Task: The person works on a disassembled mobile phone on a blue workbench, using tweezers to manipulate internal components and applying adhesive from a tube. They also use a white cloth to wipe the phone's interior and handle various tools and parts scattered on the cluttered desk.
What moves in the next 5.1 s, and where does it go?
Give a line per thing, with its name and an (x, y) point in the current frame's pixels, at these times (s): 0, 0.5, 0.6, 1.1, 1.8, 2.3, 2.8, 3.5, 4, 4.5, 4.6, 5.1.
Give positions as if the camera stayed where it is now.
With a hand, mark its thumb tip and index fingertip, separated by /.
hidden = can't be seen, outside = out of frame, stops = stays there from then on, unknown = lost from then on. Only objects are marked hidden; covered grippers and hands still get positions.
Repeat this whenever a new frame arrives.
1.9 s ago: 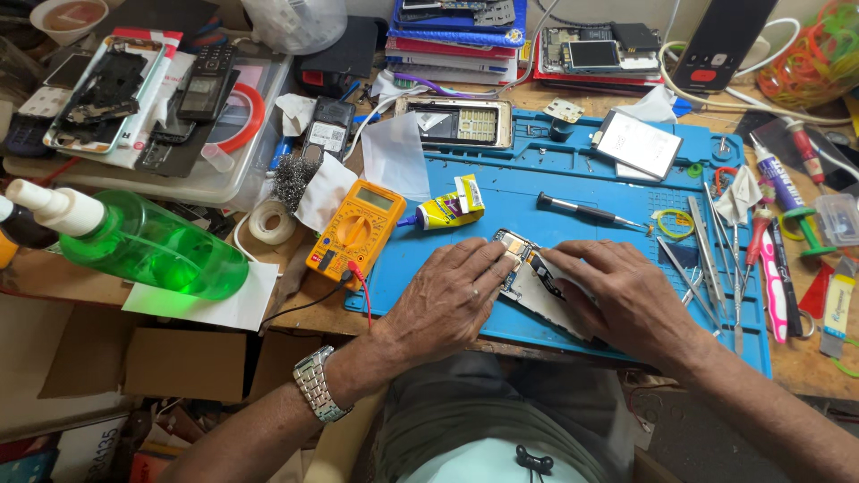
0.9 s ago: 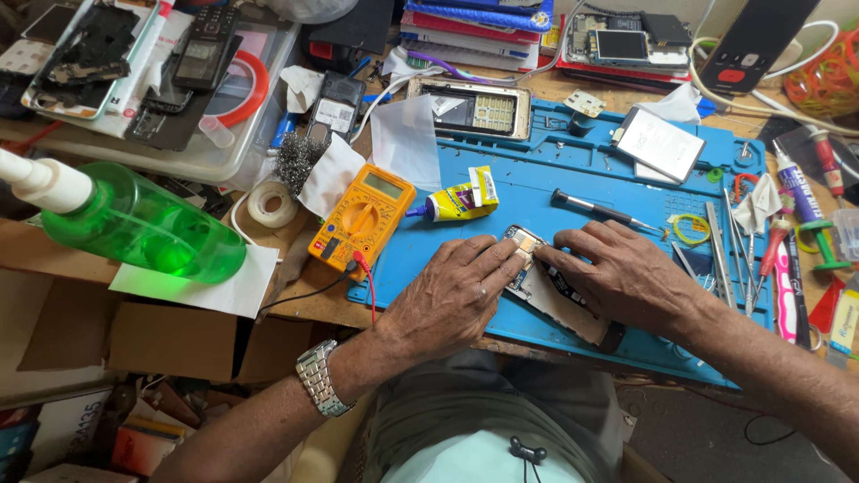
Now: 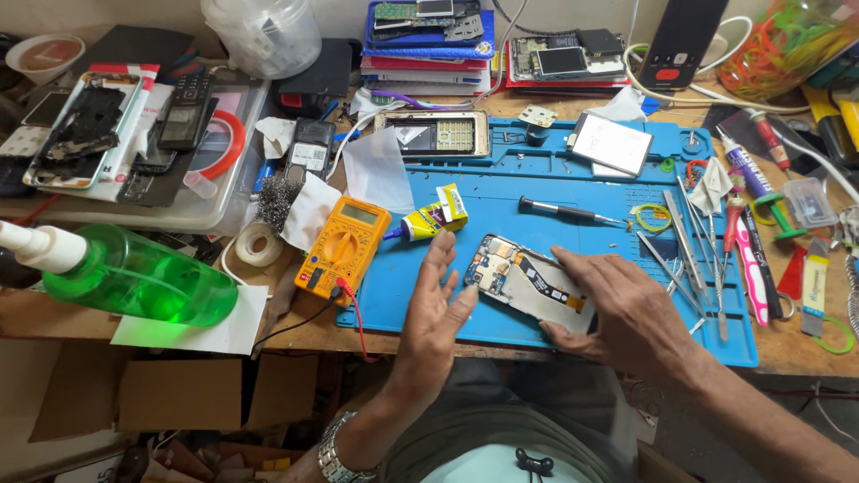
disassembled smartphone: (533, 284) (545, 318) (546, 321) (544, 317) (530, 266) (526, 265) (531, 267) (522, 262) (516, 267) stops
metal tweezers: (683, 241) (683, 241) (683, 241) (683, 241) (683, 241) (671, 237) (693, 239) (739, 209) (600, 247) (616, 274) (616, 280) (611, 280)
left hand: (472, 289)/(448, 232) (511, 270)/(519, 264) (516, 274)/(523, 270) (516, 273)/(518, 270) (536, 210)/(535, 221) (535, 207)/(535, 212) (543, 210)/(543, 204) (532, 206)/(531, 207) (528, 208)/(521, 210) stops
right hand: (550, 328)/(557, 245) (568, 301)/(565, 257) (558, 288)/(551, 264) (546, 288)/(539, 270) (709, 271)/(706, 255) (689, 281)/(697, 250) (740, 264)/(744, 245) (724, 196)/(721, 198) (560, 237)/(584, 224) (571, 255)/(596, 249) (573, 259)/(596, 252) (569, 263)/(590, 253)

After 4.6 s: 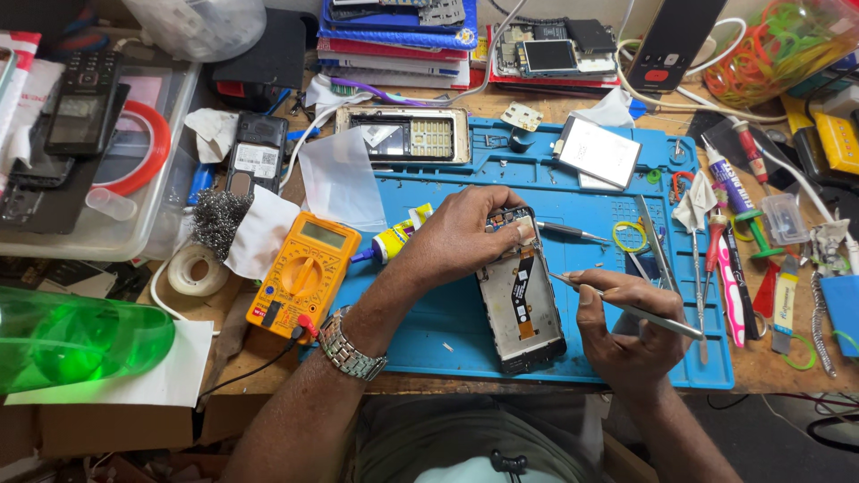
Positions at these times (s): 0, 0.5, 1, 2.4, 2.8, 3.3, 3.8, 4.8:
metal tweezers: (628, 307) (622, 307) (664, 281) (587, 255) (594, 242) (626, 274) (601, 294) (614, 278)
right hand: (586, 288)/(617, 286) (580, 291)/(609, 286) (651, 264)/(656, 254) (549, 263)/(546, 269) (577, 243)/(562, 256) (586, 263)/(589, 251) (560, 276)/(559, 262) (566, 270)/(567, 254)

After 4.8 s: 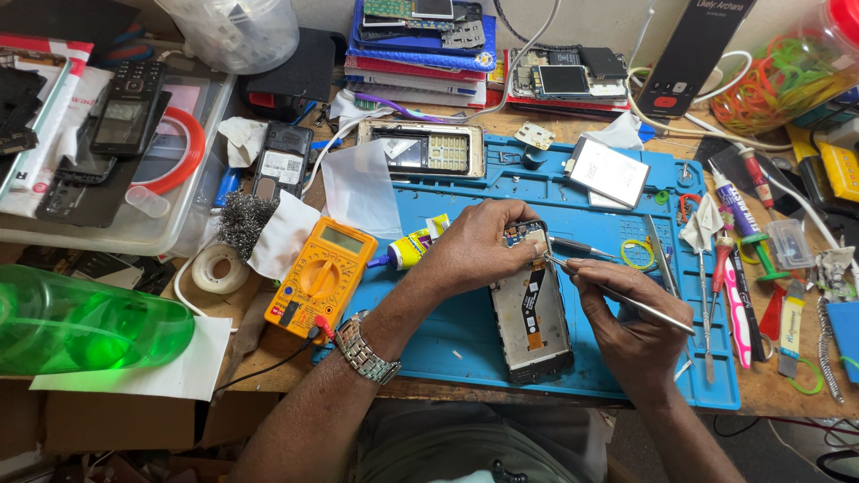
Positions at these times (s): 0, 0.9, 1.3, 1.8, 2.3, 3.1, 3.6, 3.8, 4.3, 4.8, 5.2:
metal tweezers: (624, 297) (623, 295) (624, 293) (622, 291) (630, 288) (616, 302) (619, 301) (617, 299) (616, 300) (614, 300) (669, 273)
right hand: (578, 285)/(580, 270) (578, 282)/(578, 267) (579, 281)/(581, 267) (576, 282)/(579, 265) (585, 280)/(587, 265) (573, 287)/(574, 272) (574, 285)/(577, 270) (573, 284)/(575, 269) (572, 283)/(576, 268) (571, 285)/(574, 270) (634, 259)/(624, 245)

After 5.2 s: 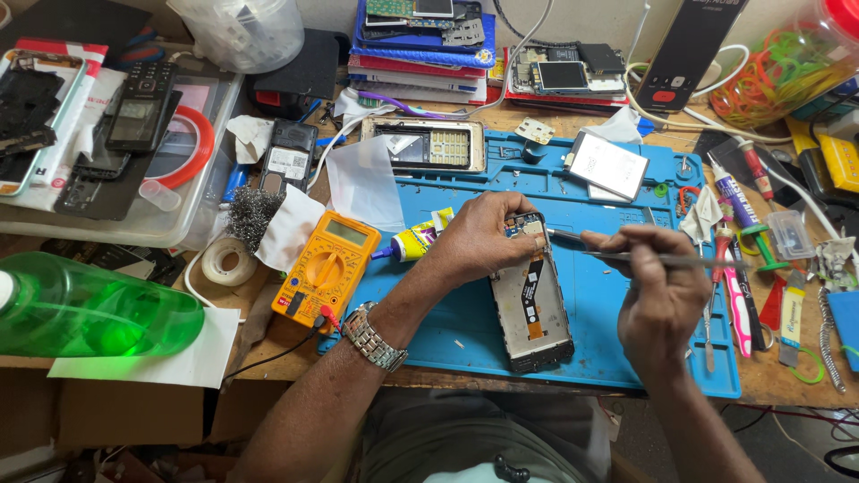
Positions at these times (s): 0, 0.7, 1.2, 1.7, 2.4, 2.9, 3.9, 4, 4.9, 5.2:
metal tweezers: (664, 259) (580, 228) (623, 236) (570, 257) (575, 247) (568, 235) (576, 233) (576, 234) (582, 271) (580, 268)
right hand: (630, 246)/(621, 234) (550, 248)/(553, 257) (583, 250)/(582, 247) (549, 263)/(562, 265) (556, 257)/(559, 259) (556, 247)/(559, 248) (560, 253)/(558, 259) (556, 253)/(553, 255) (565, 297)/(558, 286) (561, 288)/(556, 279)

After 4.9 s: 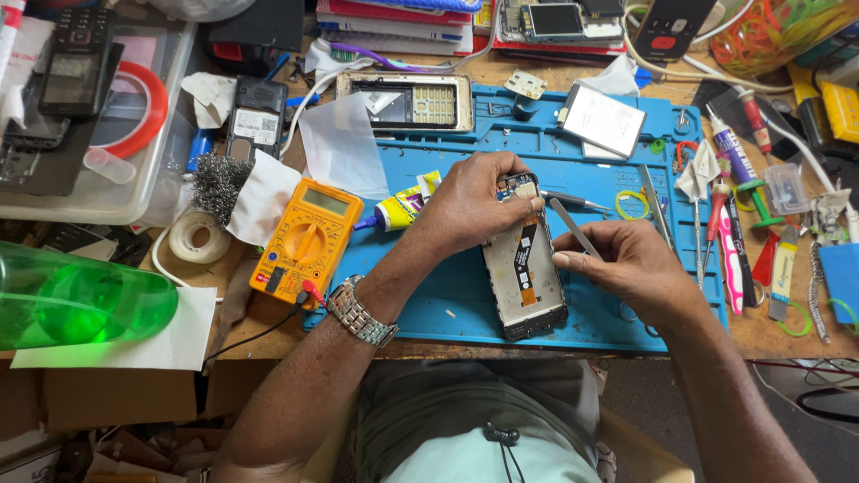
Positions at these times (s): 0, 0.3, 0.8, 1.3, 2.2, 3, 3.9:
disassembled smartphone: (525, 259) (525, 257) (524, 261) (522, 258) (540, 251) (563, 252) (516, 266)
metal tweezers: (578, 235) (576, 231) (567, 201) (567, 195) (601, 232) hidden (633, 268)
flat silver phone battery: (601, 121) (601, 121) (601, 121) (601, 121) (601, 121) (601, 121) (643, 103)
left hand: (539, 204)/(526, 194) (543, 202)/(527, 192) (539, 203)/(527, 192) (540, 203)/(528, 190) (533, 165)/(541, 177) (531, 202)/(537, 195) (459, 244)/(468, 215)
right hand: (560, 263)/(553, 251) (556, 252)/(551, 244) (548, 217)/(543, 227) (548, 213)/(546, 219) (596, 254)/(588, 236) (616, 256)/(600, 228) (666, 106)/(672, 84)

